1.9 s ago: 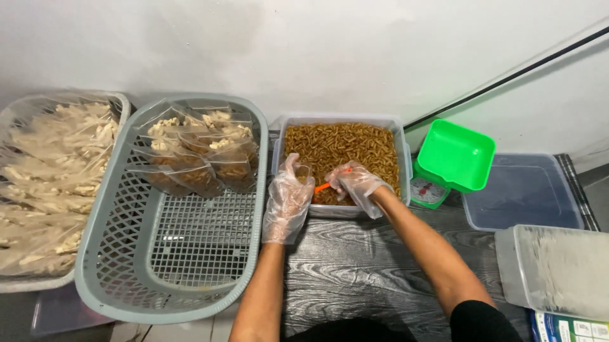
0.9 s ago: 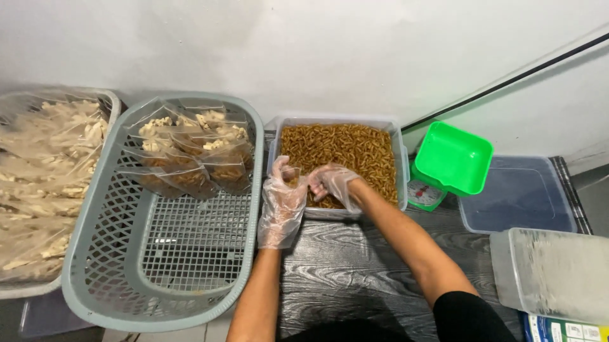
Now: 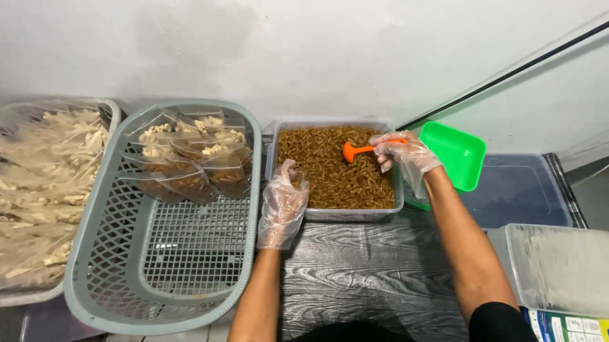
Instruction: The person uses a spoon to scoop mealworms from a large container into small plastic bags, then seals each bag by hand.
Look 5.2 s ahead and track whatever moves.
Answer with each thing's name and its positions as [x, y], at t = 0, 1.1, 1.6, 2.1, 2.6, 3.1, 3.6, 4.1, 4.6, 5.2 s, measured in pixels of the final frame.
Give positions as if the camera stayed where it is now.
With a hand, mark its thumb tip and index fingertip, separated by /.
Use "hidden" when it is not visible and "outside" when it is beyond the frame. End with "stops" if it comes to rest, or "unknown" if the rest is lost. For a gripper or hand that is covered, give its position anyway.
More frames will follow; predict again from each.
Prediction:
orange plastic spoon: [368, 148] [327, 176] [353, 147] [307, 182] [325, 176] [361, 146] [310, 175] [347, 161] [371, 143] [338, 173]
left hand: [305, 183]/[294, 160] [304, 183]/[292, 162] [304, 182]/[292, 160] [310, 182]/[291, 163] [303, 183]/[291, 162] [302, 178]/[292, 160] [307, 180]/[291, 162] [312, 184]/[293, 160] [316, 184]/[295, 160] [318, 188]/[296, 160]
right hand: [374, 152]/[371, 145] [332, 176]/[328, 170] [363, 149]/[360, 143] [306, 183]/[306, 182] [332, 176]/[329, 171] [372, 148]/[369, 141] [307, 184]/[305, 179] [355, 161]/[353, 154] [375, 150]/[377, 141] [339, 176]/[338, 173]

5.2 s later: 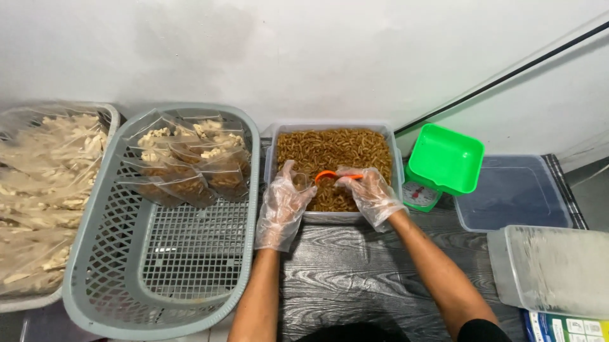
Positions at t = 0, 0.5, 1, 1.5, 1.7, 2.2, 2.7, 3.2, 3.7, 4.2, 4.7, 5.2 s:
orange plastic spoon: [336, 175] [352, 163] [320, 174] [338, 177] [338, 180] [340, 185] [334, 190] [339, 193] stops
small clear bag of mealworms: [301, 186] [303, 186] [303, 184] [301, 183] [298, 183] [299, 185] [300, 193] [305, 184] [319, 161] [362, 158] [458, 137] [454, 145]
left hand: [317, 190]/[295, 162] [320, 191]/[295, 160] [323, 189]/[294, 160] [318, 188]/[293, 166] [318, 188]/[294, 166] [314, 189]/[293, 163] [298, 174]/[293, 160] [293, 167]/[294, 162] [299, 171]/[299, 166] [342, 167]/[343, 166] [450, 134]/[443, 121] [442, 144]/[437, 127]
right hand: [338, 178]/[337, 174] [364, 154]/[360, 155] [329, 178]/[319, 170] [346, 179]/[335, 174] [352, 179]/[337, 178] [347, 182]/[339, 181] [328, 201]/[329, 193] [312, 175]/[313, 177] [343, 144]/[344, 148] [388, 145]/[384, 146] [490, 124]/[487, 123] [480, 137]/[481, 124]

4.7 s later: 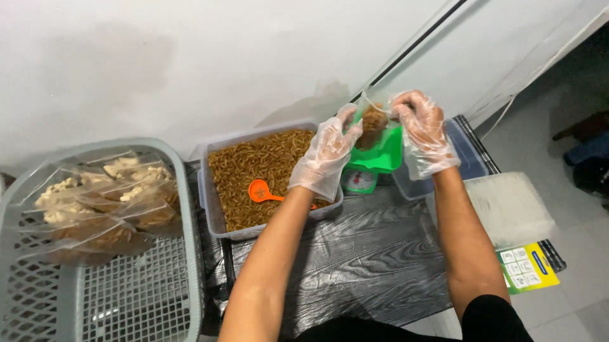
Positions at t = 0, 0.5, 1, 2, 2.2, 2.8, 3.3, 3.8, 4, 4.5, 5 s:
small clear bag of mealworms: [371, 122] [373, 129] [371, 132] [371, 132] [371, 132] [369, 134] [335, 146] [280, 247] [283, 250] [290, 249] [291, 251]
left hand: [363, 121]/[355, 109] [362, 130]/[355, 114] [351, 136]/[345, 118] [279, 192]/[272, 184] [276, 191]/[270, 183] [278, 192]/[272, 185] [270, 189]/[268, 183] [295, 257]/[283, 227] [295, 257]/[282, 236] [291, 259]/[285, 246] [282, 250]/[282, 248]
right hand: [394, 104]/[392, 104] [392, 116]/[390, 104] [392, 118]/[402, 96] [336, 182]/[329, 176] [324, 181]/[320, 175] [382, 129]/[382, 115] [352, 137]/[358, 140] [291, 248]/[295, 248] [294, 252]/[295, 248] [301, 244]/[300, 238] [304, 243]/[303, 245]

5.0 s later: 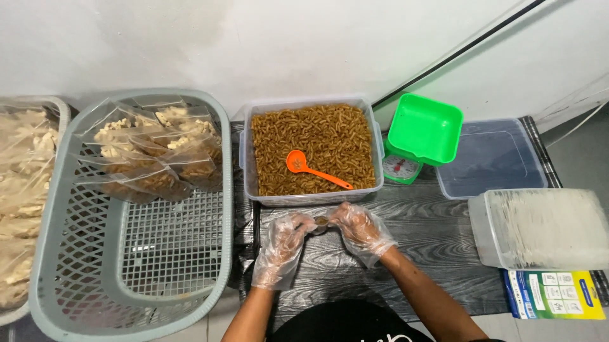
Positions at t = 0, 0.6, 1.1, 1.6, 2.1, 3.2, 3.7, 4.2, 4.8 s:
small clear bag of mealworms: [320, 224] [317, 224] [316, 231] [316, 231] [312, 222] [185, 188] [191, 177] stops
left hand: [313, 222]/[313, 219] [309, 219]/[311, 219] [314, 219]/[311, 218] [324, 226]/[321, 217] [329, 238]/[327, 214] [202, 215]/[192, 225] [219, 199]/[210, 210] [224, 212]/[219, 217] [306, 220]/[307, 198]
right hand: [333, 219]/[332, 222] [326, 220]/[326, 219] [327, 224]/[325, 221] [326, 223]/[327, 226] [326, 210]/[327, 210] [186, 180]/[199, 178] [227, 148]/[212, 164] [215, 194]/[219, 184] [317, 193]/[313, 188]

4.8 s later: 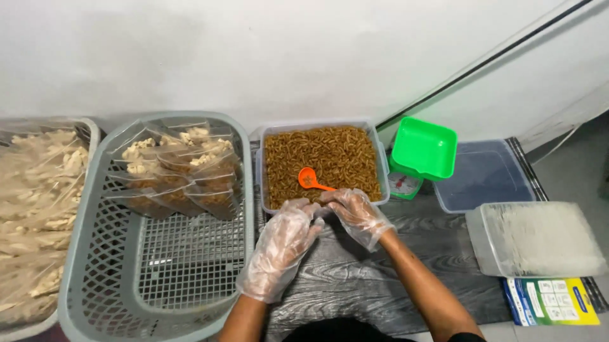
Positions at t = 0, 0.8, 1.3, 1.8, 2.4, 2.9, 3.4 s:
clear plastic tub of empty bags: [536, 239] [536, 239] [533, 232] [499, 236] [478, 235] stops
left hand: [325, 227]/[324, 207] [337, 222]/[337, 193] stops
right hand: [329, 204]/[324, 200] [379, 208]/[374, 203] [484, 221]/[497, 224] [445, 238]/[448, 241] [472, 230]/[469, 227] [486, 234]/[493, 232] [496, 229]/[499, 226]

